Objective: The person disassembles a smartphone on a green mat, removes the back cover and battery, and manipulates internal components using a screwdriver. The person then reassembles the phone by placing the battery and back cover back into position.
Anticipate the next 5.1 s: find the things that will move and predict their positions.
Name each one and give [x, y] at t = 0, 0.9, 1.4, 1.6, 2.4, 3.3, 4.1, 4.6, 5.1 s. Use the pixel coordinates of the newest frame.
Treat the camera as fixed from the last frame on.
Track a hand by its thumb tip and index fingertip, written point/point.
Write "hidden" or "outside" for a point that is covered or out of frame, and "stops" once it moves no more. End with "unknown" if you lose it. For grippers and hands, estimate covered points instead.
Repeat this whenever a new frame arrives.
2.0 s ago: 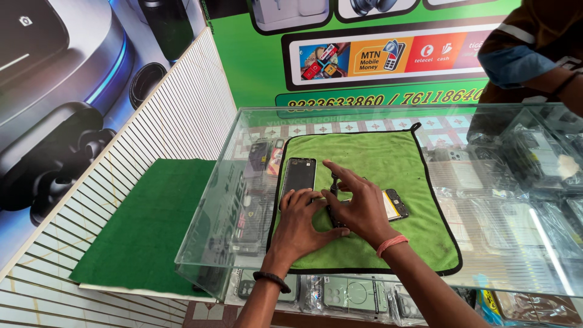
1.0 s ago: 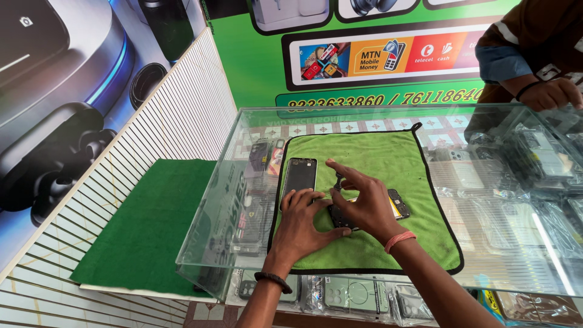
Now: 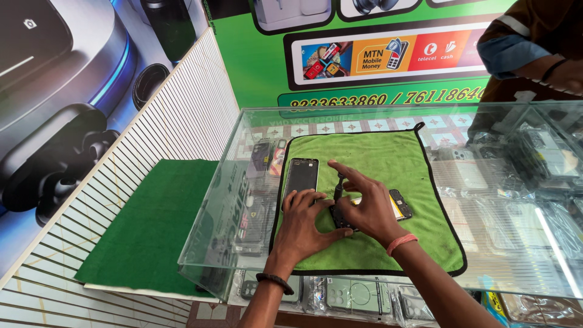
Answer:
small grey screwdriver: [338, 189] [339, 187] [350, 185] [353, 183] [403, 186] [398, 185] [406, 191] stops
white phone battery with yellow edge: [394, 208] [394, 208] [394, 208] [394, 208] [394, 208] [394, 208] [378, 217] [370, 216] [366, 216]
black motherboard cover plate: [340, 218] [340, 218] [342, 213] [342, 209] [331, 180] stops
left hand: [351, 237]/[330, 204] [350, 237]/[330, 204] [350, 232]/[332, 202] [345, 222]/[332, 202] [324, 181]/[316, 187] [359, 236]/[348, 200] [355, 232]/[349, 191] [345, 208]/[343, 200] [342, 204]/[342, 198]
right hand: [342, 199]/[331, 159] [335, 195]/[330, 161] [342, 194]/[347, 159] [346, 189]/[354, 156] [399, 186]/[411, 168] [403, 199]/[400, 180] [378, 217]/[385, 198] [367, 212]/[373, 198] [366, 213]/[371, 198]

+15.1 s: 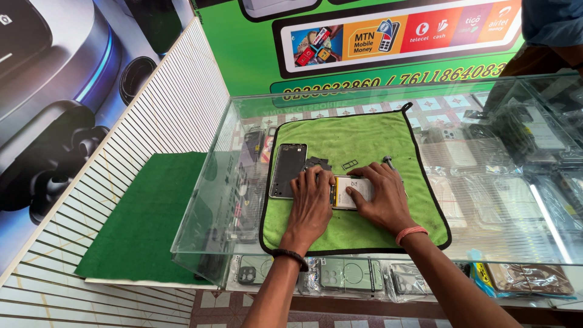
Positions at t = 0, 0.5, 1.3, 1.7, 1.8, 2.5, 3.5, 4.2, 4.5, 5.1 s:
white phone battery with yellow edge: [354, 192] [355, 192] [353, 189] [349, 191] [349, 191] [350, 192] [351, 190] [348, 189] [374, 166] [314, 164]
left hand: [323, 194]/[329, 180] [329, 184]/[329, 176] [334, 189]/[341, 167] [330, 193]/[336, 170] [330, 194]/[336, 171] [333, 198]/[341, 174] [343, 179]/[341, 171] [348, 182]/[338, 169] [325, 170]/[321, 162] [308, 167]/[306, 169]
right hand: [350, 191]/[354, 176] [352, 190]/[354, 176] [347, 196]/[351, 165] [342, 211]/[344, 164] [341, 211]/[345, 164] [341, 209]/[345, 164] [343, 211]/[348, 170] [344, 203]/[356, 176] [377, 173]/[393, 163] [354, 189]/[363, 163]

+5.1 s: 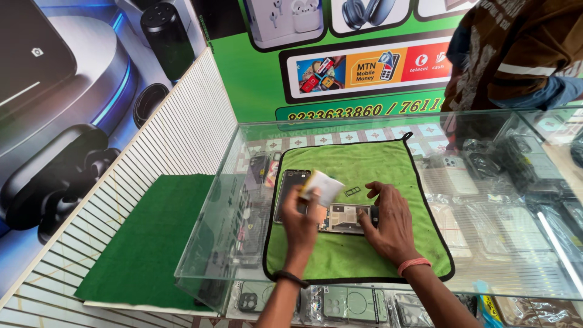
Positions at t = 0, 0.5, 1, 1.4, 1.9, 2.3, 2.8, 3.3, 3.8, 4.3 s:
white phone battery with yellow edge: [322, 188] [290, 197] [297, 203] [290, 202] stops
left hand: [316, 190]/[313, 192] [288, 187]/[279, 190] [309, 203]/[298, 189] [333, 212]/[324, 195] [327, 212]/[327, 198] [326, 213]/[326, 197] [322, 216]/[317, 191] [340, 212]/[322, 192] [334, 209]/[322, 192] [327, 205]/[320, 202]
right hand: [361, 213]/[370, 188] [359, 223]/[361, 203] [359, 221]/[360, 200] [360, 222]/[362, 200] [370, 215]/[369, 194] [398, 204]/[387, 188] [346, 226]/[357, 199] [368, 205]/[374, 198] [369, 206]/[372, 202] [364, 208]/[367, 203]

